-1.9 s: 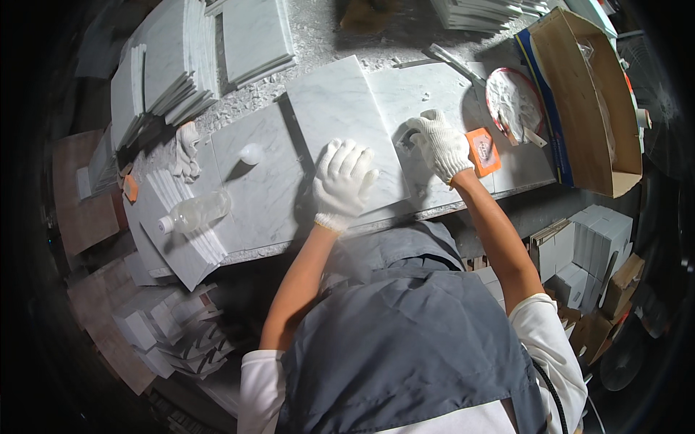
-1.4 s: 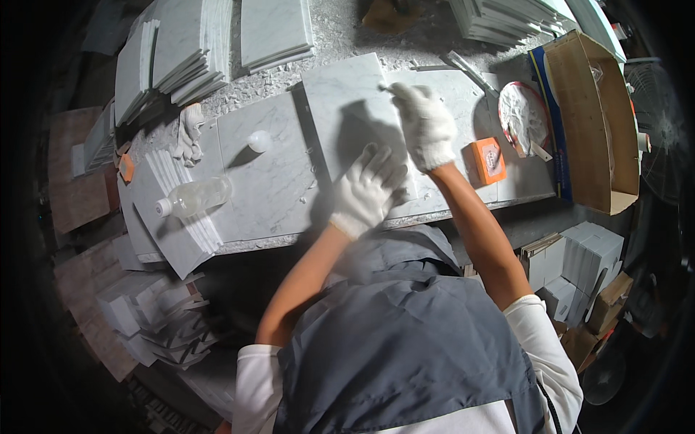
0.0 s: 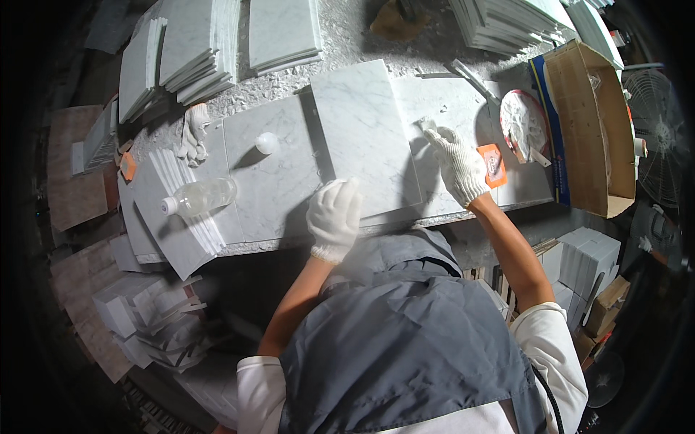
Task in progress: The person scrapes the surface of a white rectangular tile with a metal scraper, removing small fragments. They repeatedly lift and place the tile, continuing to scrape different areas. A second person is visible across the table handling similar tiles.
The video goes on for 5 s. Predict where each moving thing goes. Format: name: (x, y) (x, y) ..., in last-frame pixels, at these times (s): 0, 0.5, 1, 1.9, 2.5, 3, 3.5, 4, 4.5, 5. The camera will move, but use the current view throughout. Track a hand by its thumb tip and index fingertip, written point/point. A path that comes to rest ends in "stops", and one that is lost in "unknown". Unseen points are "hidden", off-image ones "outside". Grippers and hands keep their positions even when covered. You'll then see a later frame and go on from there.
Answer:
thin metal scraper blade: hidden hidden hidden (517, 148) (521, 145) (511, 143) (515, 143) (401, 134) (409, 127) (413, 144)
left hand: (360, 193)/(354, 183) (348, 189)/(332, 174) (352, 189)/(339, 174) (391, 181)/(393, 164) (386, 182)/(388, 165) (389, 181)/(391, 164) (392, 187)/(387, 158) (389, 195)/(392, 180) (340, 187)/(324, 174) (275, 141)/(252, 142)
right hand: (432, 148)/(427, 134) (390, 149)/(390, 128) (372, 148)/(373, 130) (528, 174)/(544, 164) (524, 158)/(527, 151) (518, 154)/(517, 149) (523, 155)/(523, 148) (417, 145)/(414, 138) (423, 144)/(427, 127) (423, 161)/(412, 151)

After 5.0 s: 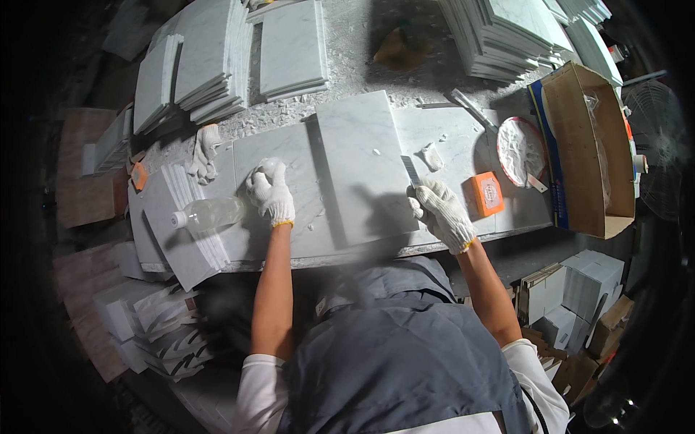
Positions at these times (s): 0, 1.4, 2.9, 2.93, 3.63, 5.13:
thin metal scraper blade: (412, 173) (389, 162) (389, 179) (389, 182) (393, 185) (396, 190)
small translucent squeeze bottle: (267, 169) (353, 200) (345, 170) (346, 169) (349, 164) (273, 169)
left hand: (281, 166)/(260, 165) (363, 204)/(357, 196) (343, 178)/(334, 158) (343, 178)/(336, 157) (342, 172)/(344, 151) (284, 167)/(269, 165)
right hand: (421, 189)/(411, 180) (400, 177)/(391, 159) (402, 197)/(390, 175) (401, 201)/(389, 176) (399, 207)/(396, 188) (402, 203)/(404, 182)

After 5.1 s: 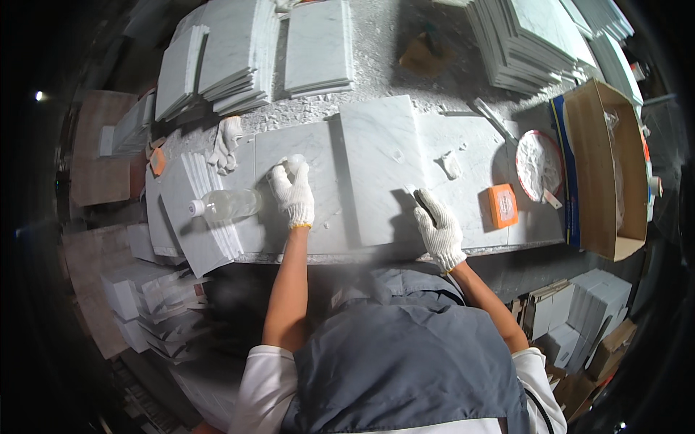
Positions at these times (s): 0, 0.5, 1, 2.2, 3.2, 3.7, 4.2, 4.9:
thin metal scraper blade: (414, 195) (430, 201) (448, 209) (481, 199) (425, 157) (398, 143) (391, 140) (386, 146)
left hand: (304, 164)/(289, 160) (353, 198)/(323, 180) (398, 157)/(386, 126) (352, 157)/(376, 141) (418, 229)/(416, 206) (407, 233)/(402, 216) stops
right hand: (418, 209)/(422, 188) (436, 217)/(439, 200) (456, 225)/(457, 209) (476, 213)/(467, 207) (437, 181)/(436, 157) (415, 163)/(408, 145) (412, 157)/(400, 140) (404, 155)/(397, 139)

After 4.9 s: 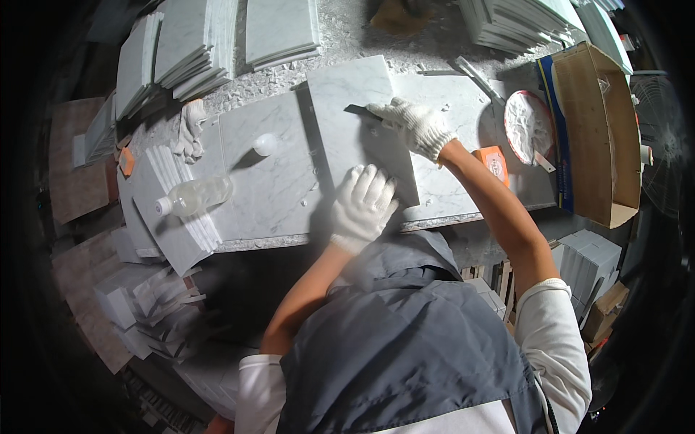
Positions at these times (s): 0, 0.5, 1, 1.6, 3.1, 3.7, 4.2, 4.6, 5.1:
thin metal scraper blade: (361, 112) (358, 114) (355, 112) (351, 116) (458, 147) (467, 151) (411, 161) (400, 186) (417, 175)
left hand: (391, 203)/(389, 184) (392, 203)/(390, 183) (392, 203)/(389, 183) (392, 204)/(390, 182) (342, 103)/(328, 75) (335, 99)/(314, 75) (405, 163)/(393, 163) (401, 190)/(394, 203) (412, 190)/(416, 193)
right hand: (381, 119)/(372, 103) (379, 122)/(372, 109) (380, 122)/(368, 112) (379, 117)/(357, 108) (456, 158)/(454, 142) (464, 163)/(465, 144) (419, 186)/(423, 155) (411, 205)/(414, 172) (426, 199)/(429, 176)

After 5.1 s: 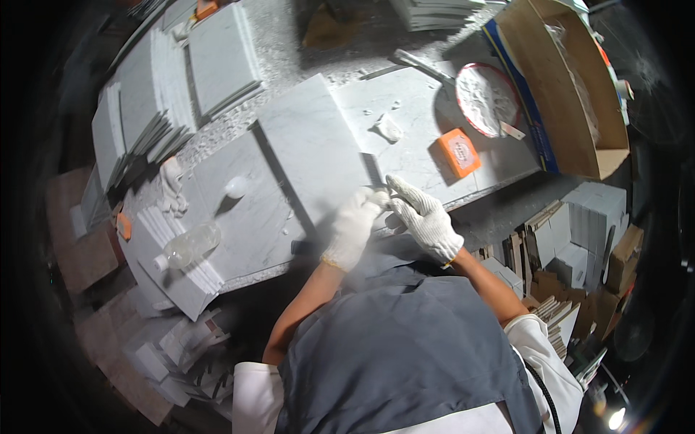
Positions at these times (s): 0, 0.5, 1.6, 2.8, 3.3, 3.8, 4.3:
thin metal scraper blade: (381, 180) (405, 175) (406, 177) (412, 170) stops
thin metal scraper blade: (511, 131) (503, 130) (408, 167) (396, 178) (400, 177) stops
left hand: (379, 196)/(386, 198) (398, 193)/(400, 190) (400, 187)/(402, 194) (404, 186)/(402, 194) (404, 185)/(402, 194) (400, 190)/(400, 193) (397, 190)/(399, 192)
right hand: (395, 202)/(395, 178) (507, 130)/(512, 125) (421, 186)/(414, 169) (417, 191)/(407, 177) (415, 190)/(406, 174) (407, 199)/(403, 180) (409, 193)/(406, 175)

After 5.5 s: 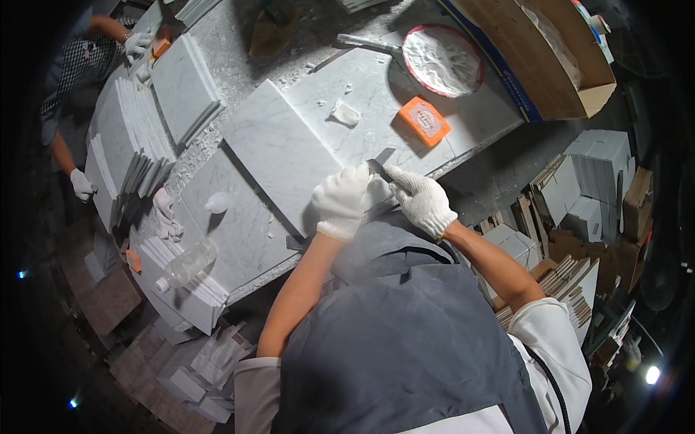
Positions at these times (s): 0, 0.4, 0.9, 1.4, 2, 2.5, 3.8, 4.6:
thin metal scraper blade: (382, 158) (380, 159) (371, 148) (360, 136) (391, 146) hidden (399, 103) (417, 80)
thin metal scraper blade: (379, 169) (399, 153) (392, 140) (400, 135) (402, 125) (404, 134) (459, 111) (465, 83)
left hand: (374, 178)/(364, 176) (367, 175)/(359, 177) (366, 174)/(368, 162) (359, 165)/(355, 152) (375, 163)/(373, 152) (371, 158)/(370, 144) (373, 110)/(376, 119) (361, 87)/(330, 80)
right hand: (395, 187)/(389, 170) (408, 169)/(406, 152) (402, 153)/(407, 134) (408, 148)/(412, 129) (409, 146)/(409, 127) (417, 144)/(409, 132) (467, 127)/(468, 111) (477, 83)/(480, 75)

